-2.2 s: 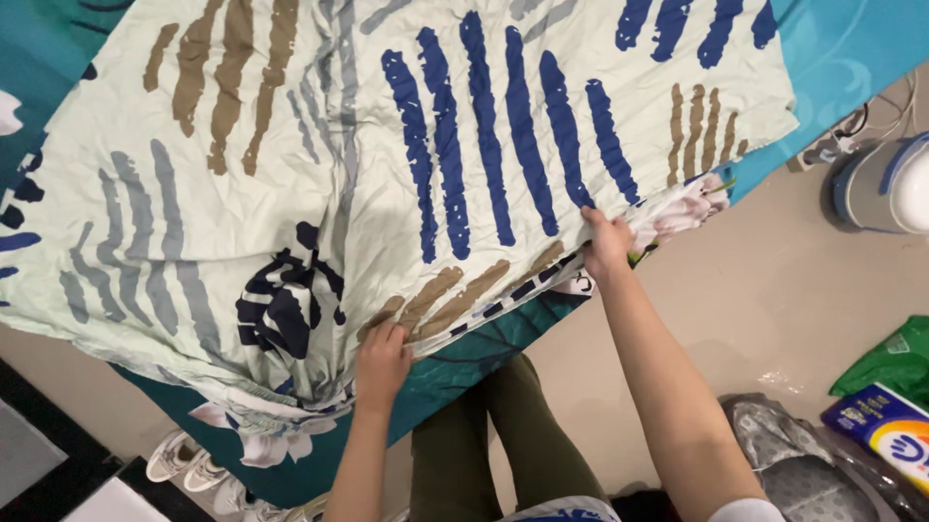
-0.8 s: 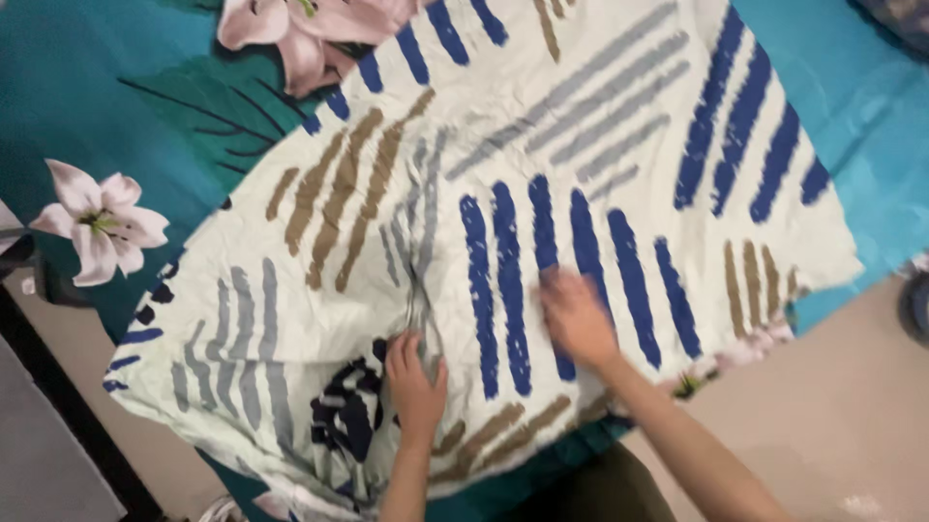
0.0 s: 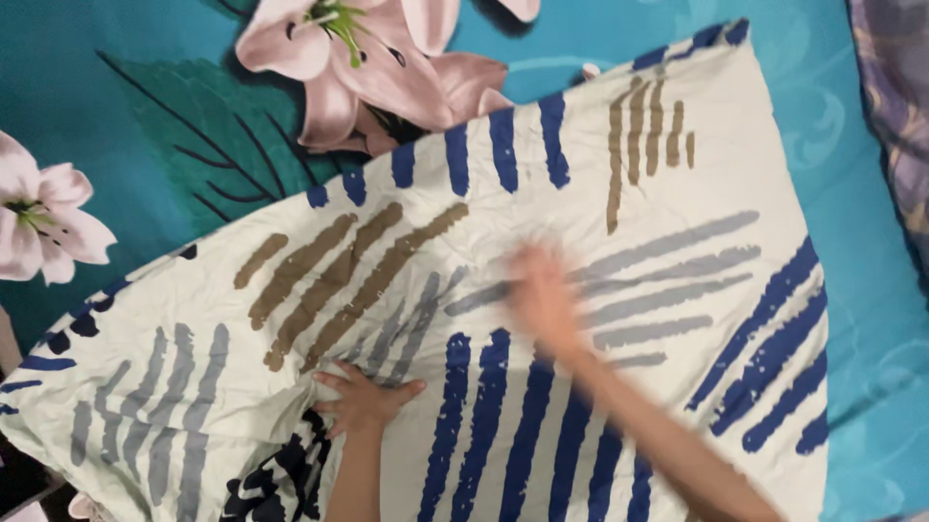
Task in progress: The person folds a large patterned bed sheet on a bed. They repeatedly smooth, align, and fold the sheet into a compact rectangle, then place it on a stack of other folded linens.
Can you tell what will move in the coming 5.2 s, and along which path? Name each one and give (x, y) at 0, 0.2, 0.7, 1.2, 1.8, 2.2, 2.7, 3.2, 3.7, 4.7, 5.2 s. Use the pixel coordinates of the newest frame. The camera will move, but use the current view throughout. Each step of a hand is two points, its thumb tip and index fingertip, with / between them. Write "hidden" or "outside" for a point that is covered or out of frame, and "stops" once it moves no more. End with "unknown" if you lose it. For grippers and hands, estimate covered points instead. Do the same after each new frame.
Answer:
cream bed sheet with blue stripes: (486, 341) (488, 336) (467, 328) (468, 322) (461, 324) (462, 319) (462, 354) (443, 347) (301, 475) (158, 454) (227, 435)
left hand: (422, 385)/(333, 362) (351, 328)/(316, 328) (346, 254)/(291, 227) (365, 263)/(291, 219) (359, 271)/(294, 230) (356, 257)/(282, 214) (312, 352)/(273, 330) outside outside outside outside
right hand: (523, 286)/(519, 257) (382, 370)/(359, 336) (717, 128)/(756, 97) (425, 252)/(396, 223) (718, 100)/(760, 72) (554, 277)/(567, 226) (758, 423)/(799, 403) (773, 471)/(775, 460) (489, 495)/(482, 441) outside (390, 514)/(430, 487)

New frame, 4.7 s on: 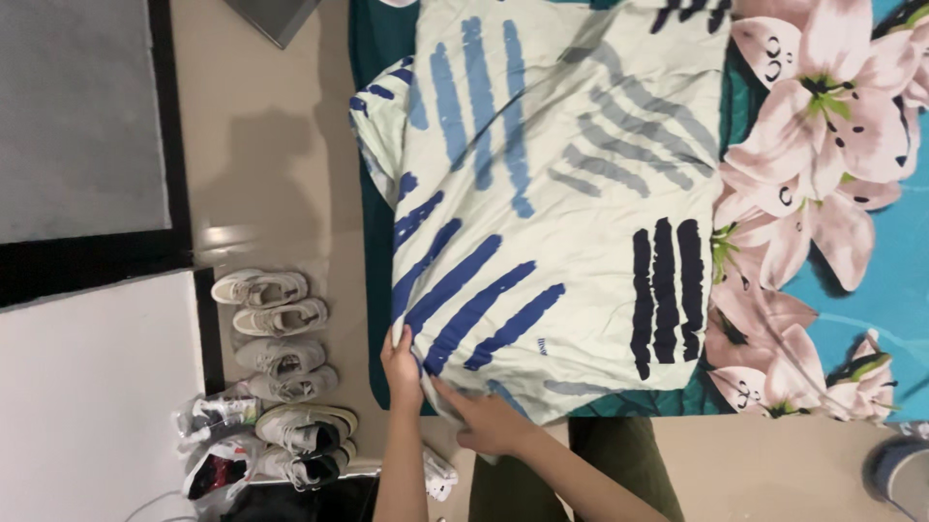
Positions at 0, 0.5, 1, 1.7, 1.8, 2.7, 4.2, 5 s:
cream bed sheet with blue stripes: (544, 196) (559, 210) (585, 258) (811, 295) (783, 286) (791, 291) (860, 307) (867, 268)
left hand: (409, 324)/(413, 316) (487, 322)/(478, 310) (528, 385)/(524, 363) (870, 498)/(822, 475) (844, 500)/(812, 484) (556, 277)/(546, 269) (680, 237)/(653, 225) (807, 88)/(796, 33)
right hand: (465, 440)/(440, 378) (681, 324)/(719, 316) (736, 380)/(753, 355) outside outside (856, 448)/(843, 443) outside outside

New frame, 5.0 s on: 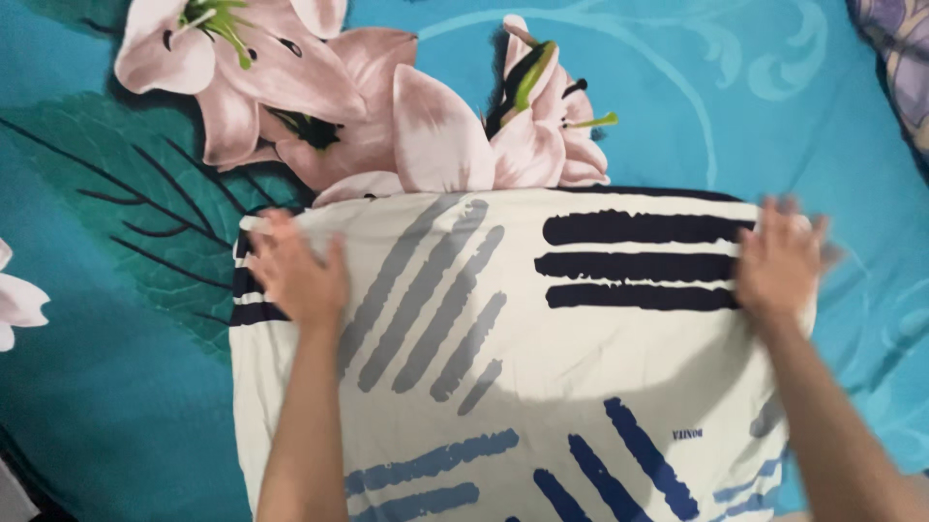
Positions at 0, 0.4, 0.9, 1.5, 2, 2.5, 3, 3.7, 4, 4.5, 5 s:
cream bed sheet with blue stripes: (515, 377) (514, 377) (510, 377) (518, 417) (596, 515) hidden (569, 407) (564, 316) (562, 303) (516, 364) (386, 346)
left hand: (338, 241)/(275, 213) (375, 225)/(364, 208) (232, 199)/(223, 225) (276, 321)/(264, 308) outside outside outside (570, 460)/(569, 431) (675, 416)/(664, 361) (379, 483)/(418, 436) (339, 463)/(352, 438)
right hand: (746, 234)/(769, 198) (592, 236)/(604, 204) (662, 199)/(682, 199) (732, 316)/(744, 289) outside unknown

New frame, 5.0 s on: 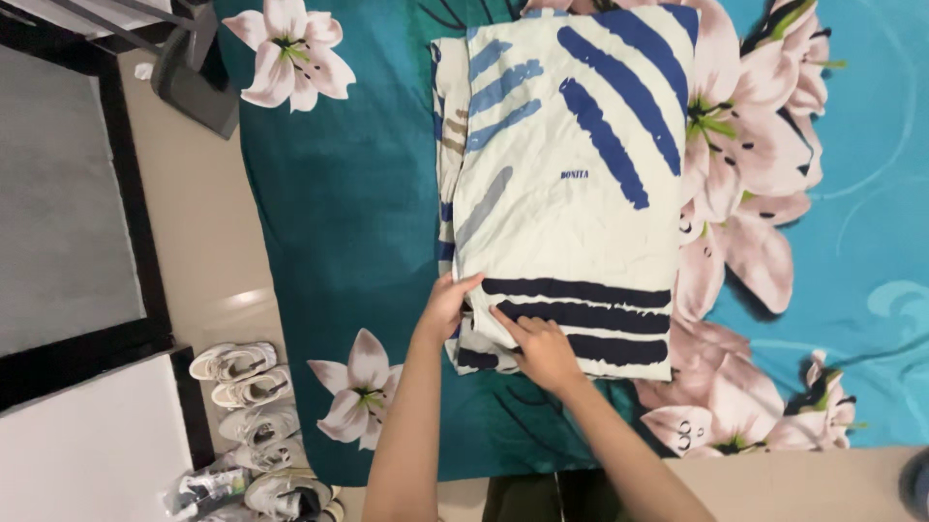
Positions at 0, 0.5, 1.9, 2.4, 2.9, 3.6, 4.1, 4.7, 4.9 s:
cream bed sheet with blue stripes: (563, 196) (517, 153) (592, 315) (591, 321) (594, 322) (570, 322) (576, 306) (606, 307) (610, 302)
left hand: (482, 275)/(484, 267) (422, 272)/(425, 273) (428, 308)/(409, 310) (424, 315)/(414, 309) (415, 346)/(409, 338) (510, 363)/(474, 348) (445, 345)/(402, 343) (431, 293)/(414, 261) (493, 242)/(497, 204)
right hand: (516, 356)/(492, 305) (497, 309)/(476, 287) (700, 274)/(702, 266) (674, 238)/(679, 212) (711, 247)/(712, 210) (558, 319)/(546, 288) (655, 219)/(678, 181) (682, 296)/(699, 258) (768, 300)/(813, 290)

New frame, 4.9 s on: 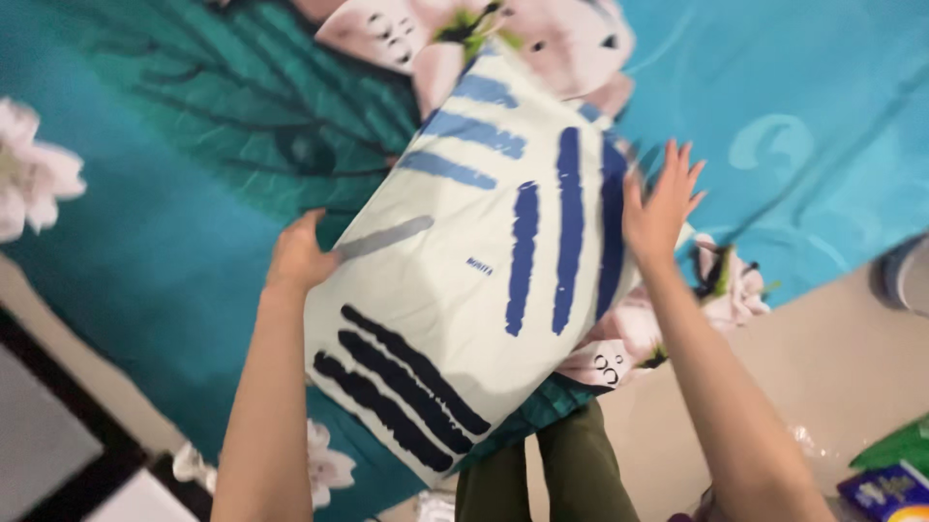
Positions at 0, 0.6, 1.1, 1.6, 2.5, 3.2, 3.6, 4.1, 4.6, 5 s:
cream bed sheet with blue stripes: (472, 261) (504, 341) (769, 203) outside outside outside outside outside outside outside
left hand: (332, 254)/(317, 213) (412, 305)/(417, 279) (496, 133)/(502, 89) (524, 19)/outside outside outside outside outside outside (651, 24)/outside
right hand: (630, 181)/(671, 147) (613, 391)/(599, 371) outside outside outside outside outside outside outside outside

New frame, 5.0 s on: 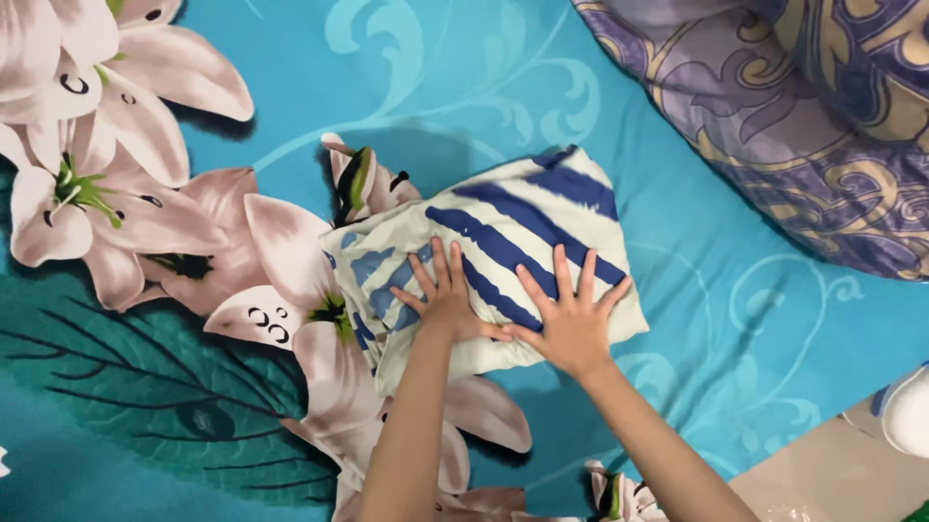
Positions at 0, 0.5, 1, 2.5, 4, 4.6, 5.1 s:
cream bed sheet with blue stripes: (486, 273) (499, 262) (522, 252) hidden outside hidden hidden
left hand: (512, 339)/(447, 242) (473, 284)/(430, 246) (521, 227)/(487, 205) unknown
right hand: (506, 322)/(523, 260) (521, 315)/(538, 241) (566, 325)/(561, 310) unknown

